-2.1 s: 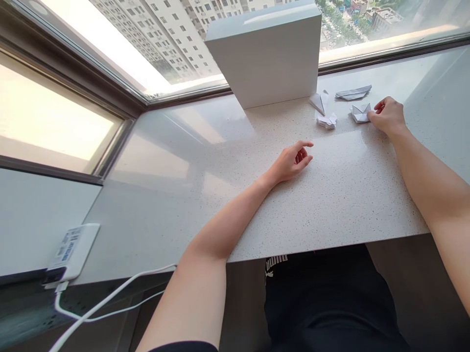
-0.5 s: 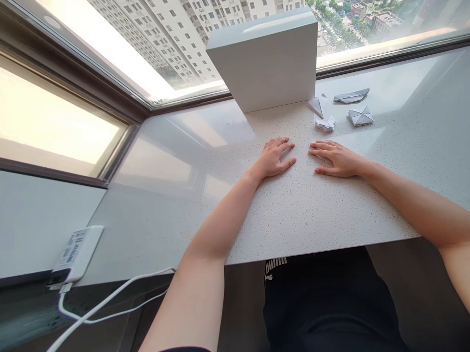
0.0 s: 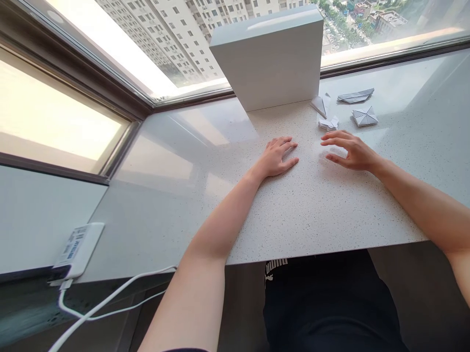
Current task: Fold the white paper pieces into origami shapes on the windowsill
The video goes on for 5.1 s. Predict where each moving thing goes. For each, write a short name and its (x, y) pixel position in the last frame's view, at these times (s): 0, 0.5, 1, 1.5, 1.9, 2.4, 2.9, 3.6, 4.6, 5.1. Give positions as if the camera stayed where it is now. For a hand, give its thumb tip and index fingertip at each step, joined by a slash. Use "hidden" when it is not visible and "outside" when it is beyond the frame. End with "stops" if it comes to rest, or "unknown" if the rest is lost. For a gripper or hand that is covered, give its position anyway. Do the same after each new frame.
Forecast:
pile of white origami pieces: (328, 123) (328, 123) (328, 123) (314, 159) (315, 159) (308, 164) (309, 168) stops
triangular white origami: (321, 105) (321, 105) (310, 112) (286, 166) (290, 172) (290, 172) (290, 172) (290, 172) (290, 172) hidden
square white origami: (365, 116) (365, 116) (365, 116) (365, 116) (354, 127) (313, 157) (316, 157) (318, 152) hidden hidden
long white folded paper: (355, 96) (355, 96) (328, 107) hidden hidden hidden (307, 139) (297, 140) hidden hidden
left hand: (296, 160)/(297, 146) (296, 156)/(296, 147) (296, 152)/(294, 148) (287, 134)/(286, 133) (296, 145)/(294, 140) (297, 148)/(294, 141) (298, 152)/(295, 143) (293, 144)/(289, 146) (299, 153)/(293, 138) (302, 188)/(299, 150)
right hand: (324, 156)/(317, 148) (392, 84)/(384, 83) (327, 103)/(329, 96) (305, 154)/(297, 138) (343, 123)/(346, 115) (301, 157)/(301, 137) (315, 134)/(310, 119) (313, 134)/(318, 106) (306, 144)/(304, 131) (301, 162)/(299, 141)

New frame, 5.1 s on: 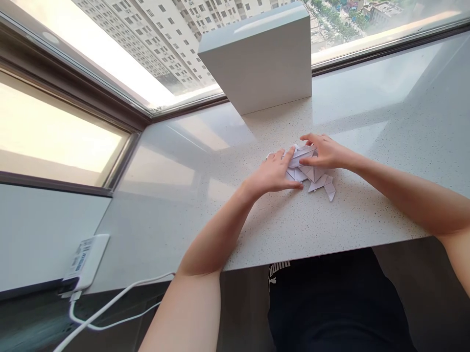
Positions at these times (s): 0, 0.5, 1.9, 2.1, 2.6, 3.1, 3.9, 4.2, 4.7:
pile of white origami pieces: (306, 169) (307, 162) (307, 166) (307, 164) (304, 174) (304, 174) (300, 161) (299, 161) (293, 154)
square white origami: hidden hidden hidden hidden (317, 127) (307, 184) stops
left hand: (301, 189)/(295, 150) (306, 177)/(296, 136) (299, 176)/(295, 140) (297, 170)/(294, 135) (268, 115)/(271, 110) (299, 147)/(300, 135) (320, 179)/(324, 161) (328, 190)/(321, 152) (318, 172)/(312, 150)
right hand: (297, 162)/(295, 141) (300, 158)/(303, 134) (309, 170)/(300, 141) (309, 165)/(302, 142) (301, 144)/(295, 118) (322, 164)/(307, 151) (307, 142)/(300, 141) (310, 136)/(304, 135) (310, 133)/(305, 133)

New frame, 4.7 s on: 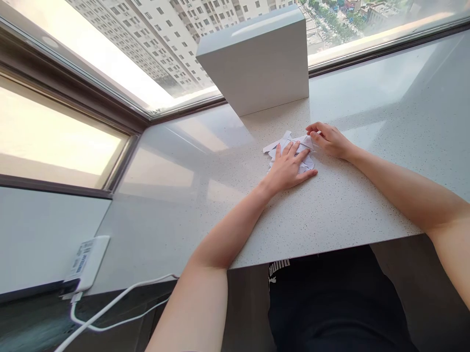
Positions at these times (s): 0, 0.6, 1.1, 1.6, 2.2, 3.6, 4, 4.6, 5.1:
pile of white origami pieces: (291, 154) (238, 149) (197, 163) (195, 166) (195, 167) (195, 167) (198, 165) (217, 162) (275, 162)
square white origami: (305, 183) (305, 183) (305, 183) (305, 183) (305, 183) hidden (207, 158) (224, 157) (281, 170)
left hand: (317, 171)/(310, 150) (264, 144)/(251, 138) (218, 147)/(202, 150) (218, 146)/(195, 146) (268, 144)/(263, 133) (206, 129)/(200, 124) (190, 147)/(177, 155) (217, 145)/(205, 148) (284, 149)/(274, 142)
right hand: (308, 133)/(303, 133) (309, 133)/(305, 131) (325, 126)/(322, 119) (324, 126)/(324, 121) (322, 129)/(323, 116) (318, 136)/(320, 118) stops

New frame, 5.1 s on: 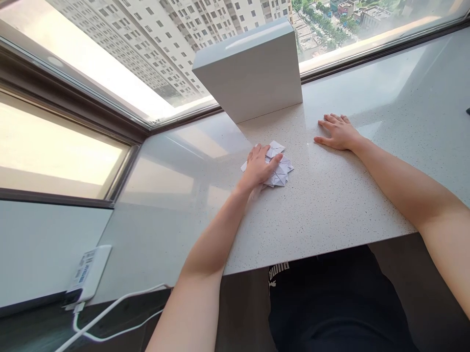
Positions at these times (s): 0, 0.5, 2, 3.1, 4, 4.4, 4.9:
pile of white origami pieces: (272, 166) (302, 185) (298, 186) stops
square white origami: (278, 174) (303, 199) (303, 197) (303, 197) (308, 191) (310, 198) (310, 198)
long white folded paper: hidden hidden (277, 199) (277, 199) (277, 199) (280, 196) (275, 189)
left hand: (280, 154)/(270, 147) (316, 177)/(312, 157) (280, 148)/(277, 149) stops
right hand: (313, 139)/(315, 122) (313, 139)/(315, 122) (301, 145)/(302, 144) (304, 167)/(303, 160) (310, 183)/(312, 174) (288, 192)/(286, 185) (283, 186)/(287, 185)

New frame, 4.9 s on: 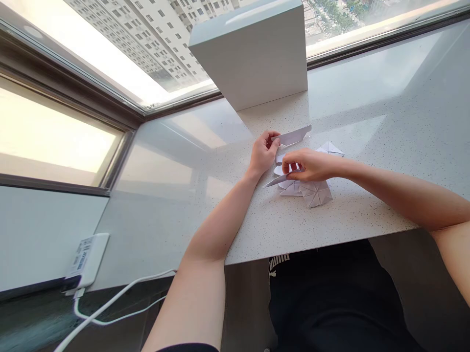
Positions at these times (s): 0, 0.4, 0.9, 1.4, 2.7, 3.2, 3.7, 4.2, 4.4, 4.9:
square white origami: (316, 193) (316, 193) (316, 193) (316, 193) (323, 177) (328, 170) (335, 161) stops
long white folded paper: (280, 180) (298, 134) (300, 131) (299, 135) (295, 129) stops
long white folded paper: (292, 192) (292, 192) (292, 192) (292, 192) (292, 192) (292, 192) (294, 191) (289, 187) (288, 187) (277, 188)
left hand: (281, 137)/(278, 137) (283, 138)/(281, 137) (285, 139)/(284, 138) (289, 142)/(284, 138) (282, 137)/(281, 137) stops
right hand: (286, 178)/(289, 177) (292, 142)/(291, 112) (297, 126)/(300, 124) (303, 134)/(304, 123) (324, 173)/(314, 172) (317, 160)/(310, 161) (304, 197)/(302, 188) (300, 183)/(299, 185) (300, 180)/(297, 185) (289, 181)/(293, 188)

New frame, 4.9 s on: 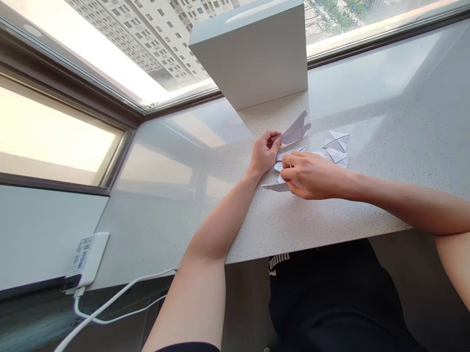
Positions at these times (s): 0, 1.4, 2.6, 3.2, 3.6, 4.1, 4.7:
long white folded paper: (295, 128) (298, 125) (298, 135) stops
long white folded paper: (278, 187) (295, 136) stops
right hand: (289, 180)/(293, 187) (298, 132)/(297, 124) (307, 134)/(304, 131) (307, 136)/(304, 135) (307, 135)/(303, 136) (308, 132)/(306, 132) (309, 131)/(306, 133)

